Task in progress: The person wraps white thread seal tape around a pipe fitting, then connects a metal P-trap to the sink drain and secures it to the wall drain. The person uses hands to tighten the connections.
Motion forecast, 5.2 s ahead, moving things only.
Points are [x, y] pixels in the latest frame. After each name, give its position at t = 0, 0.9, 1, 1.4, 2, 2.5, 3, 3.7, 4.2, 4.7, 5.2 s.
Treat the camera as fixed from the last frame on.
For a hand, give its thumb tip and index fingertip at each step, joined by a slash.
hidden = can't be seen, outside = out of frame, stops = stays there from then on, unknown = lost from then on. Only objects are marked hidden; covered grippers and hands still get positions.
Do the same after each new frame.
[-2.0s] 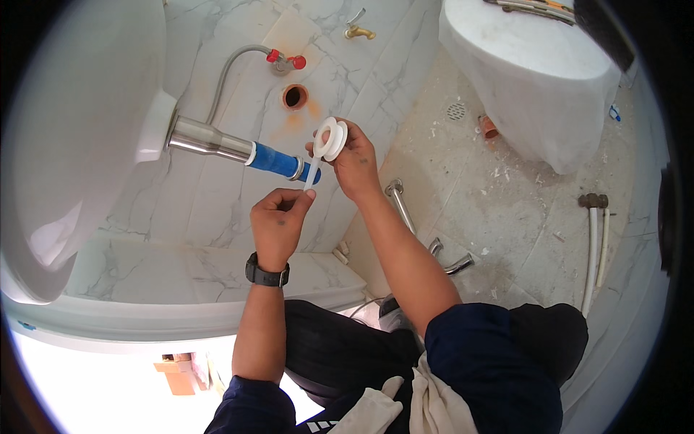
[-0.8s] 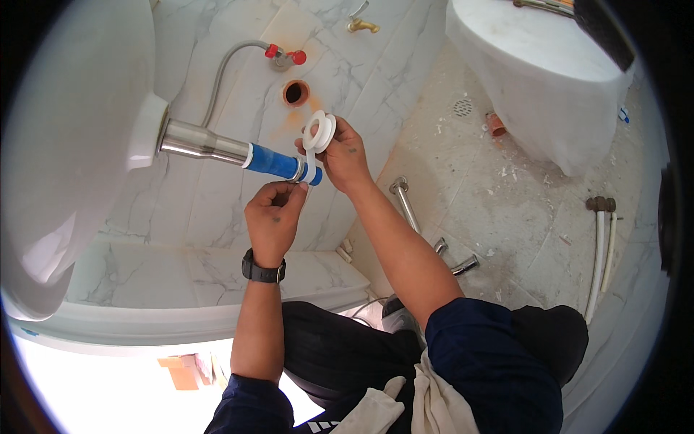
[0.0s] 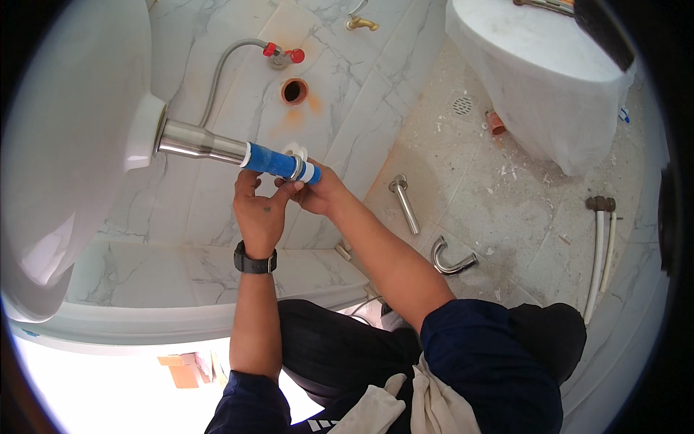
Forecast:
white thread seal tape roll: [295, 154] [286, 206] [288, 207] [300, 235] [333, 212] [343, 168] [321, 137] [290, 200] [338, 199] [298, 156] [311, 212]
left hand: [296, 182]/[271, 167] [296, 183]/[286, 156] [296, 185]/[286, 158] [299, 184]/[291, 155] [300, 187]/[294, 155] [304, 188]/[294, 155] [303, 188]/[292, 156] [296, 187]/[287, 154] [296, 186]/[291, 159] [294, 185]/[289, 155] [294, 185]/[290, 153]
right hand: [293, 159]/[284, 158] [282, 209]/[275, 210] [284, 214]/[278, 215] [302, 241]/[296, 240] [350, 200]/[324, 198] [371, 151]/[336, 155] [358, 123]/[309, 129] [291, 207]/[277, 211] [358, 184]/[331, 175] [322, 162]/[290, 169] [318, 204]/[301, 197]

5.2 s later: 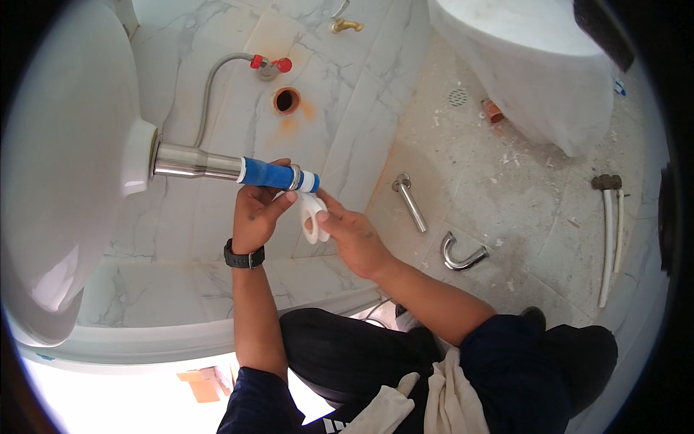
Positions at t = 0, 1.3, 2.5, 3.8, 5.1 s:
white thread seal tape roll: [313, 220] [290, 213] [304, 153] [298, 220] hidden
left hand: [294, 195]/[287, 163] [290, 187]/[286, 162] [301, 199]/[286, 165] [308, 190]/[285, 160] [302, 192]/[291, 178]
right hand: [320, 212]/[303, 206] [291, 215]/[280, 219] [330, 144]/[295, 155] [301, 192]/[294, 188] [314, 252]/[314, 248]

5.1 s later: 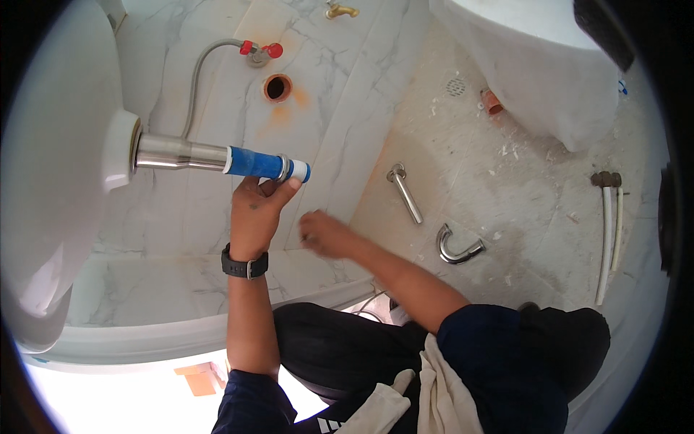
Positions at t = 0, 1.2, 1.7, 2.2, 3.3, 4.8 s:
chrome U-shaped P-trap pipe: [450, 257] [450, 257] [450, 257] [401, 206] [357, 193] [350, 192]
left hand: [293, 182]/[282, 168] [298, 197]/[301, 194] [304, 198]/[308, 193] [315, 197]/[318, 195] [316, 202]/[302, 173] [296, 183]/[292, 160]
right hand: [307, 244]/[306, 240] [425, 201]/[439, 191] [435, 225]/[444, 214] [405, 202]/[415, 195] [394, 166]/[376, 144] [381, 178]/[349, 172]

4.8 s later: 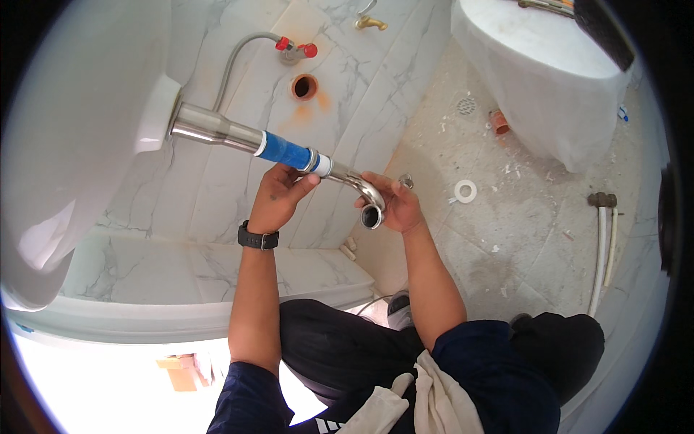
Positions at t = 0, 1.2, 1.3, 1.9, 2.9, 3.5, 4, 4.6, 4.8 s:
chrome U-shaped P-trap pipe: [368, 192] [371, 189] [370, 190] [367, 180] [352, 173] [348, 174] stops
left hand: [315, 178]/[313, 157] [309, 177]/[301, 151] [307, 175]/[300, 151] [303, 162]/[301, 150] stops
right hand: [394, 183]/[364, 174] [378, 190]/[367, 174] [373, 193]/[366, 175] [365, 180]/[358, 173] [358, 148]/[355, 184] [348, 141]/[354, 178] [342, 141]/[351, 178] [352, 136]/[336, 167] [350, 136]/[337, 167]

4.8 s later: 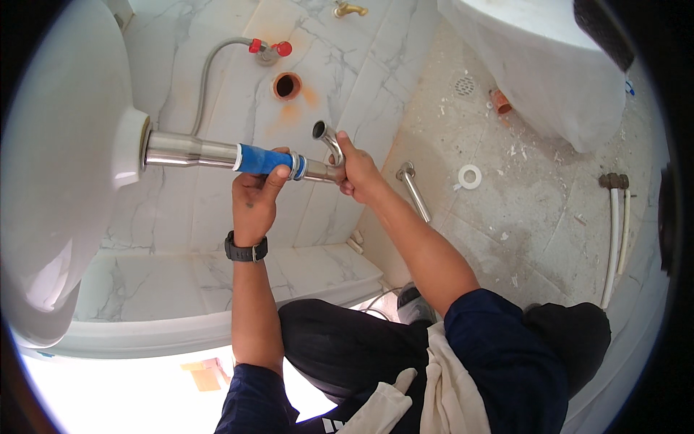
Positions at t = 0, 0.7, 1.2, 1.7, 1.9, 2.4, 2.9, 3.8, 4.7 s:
chrome slip nut: [294, 166] [294, 166] [294, 165] [297, 164] [297, 163] [293, 163] [299, 158] [303, 157] [307, 157]
left hand: [285, 166]/[284, 153] [286, 167]/[283, 153] [284, 166]/[283, 152] [298, 178]/[284, 148] [299, 178]/[281, 147] [290, 176]/[271, 141] [298, 174]/[276, 137] [301, 176]/[282, 138] [289, 166]/[303, 159]
right hand: [341, 131]/[331, 164] [337, 134]/[328, 165] [343, 132]/[330, 164] [355, 125]/[350, 147] [355, 128]/[362, 125] [297, 177]/[296, 149] [301, 171]/[301, 148] [313, 147]/[303, 147] [313, 147]/[303, 148]

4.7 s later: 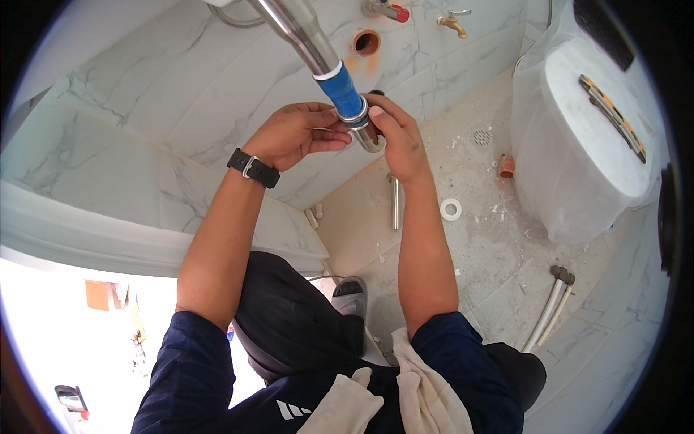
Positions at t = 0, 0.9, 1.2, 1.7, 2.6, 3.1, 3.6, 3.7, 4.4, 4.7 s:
left hand: [333, 111]/[343, 113] [332, 103]/[346, 116] [335, 108]/[347, 115] [345, 124]/[353, 113] [321, 115]/[330, 108] [310, 109]/[325, 106] [308, 108]/[324, 107] [309, 105]/[324, 106] [311, 105]/[328, 108] [316, 107]/[324, 102]
right hand: [373, 110]/[356, 104] [366, 97]/[348, 101] [362, 93]/[347, 97] [358, 123]/[353, 103] [340, 125]/[346, 100] [339, 124]/[351, 100] [344, 129]/[340, 107] [341, 130]/[342, 107] [331, 124]/[357, 104] [331, 136]/[354, 108]

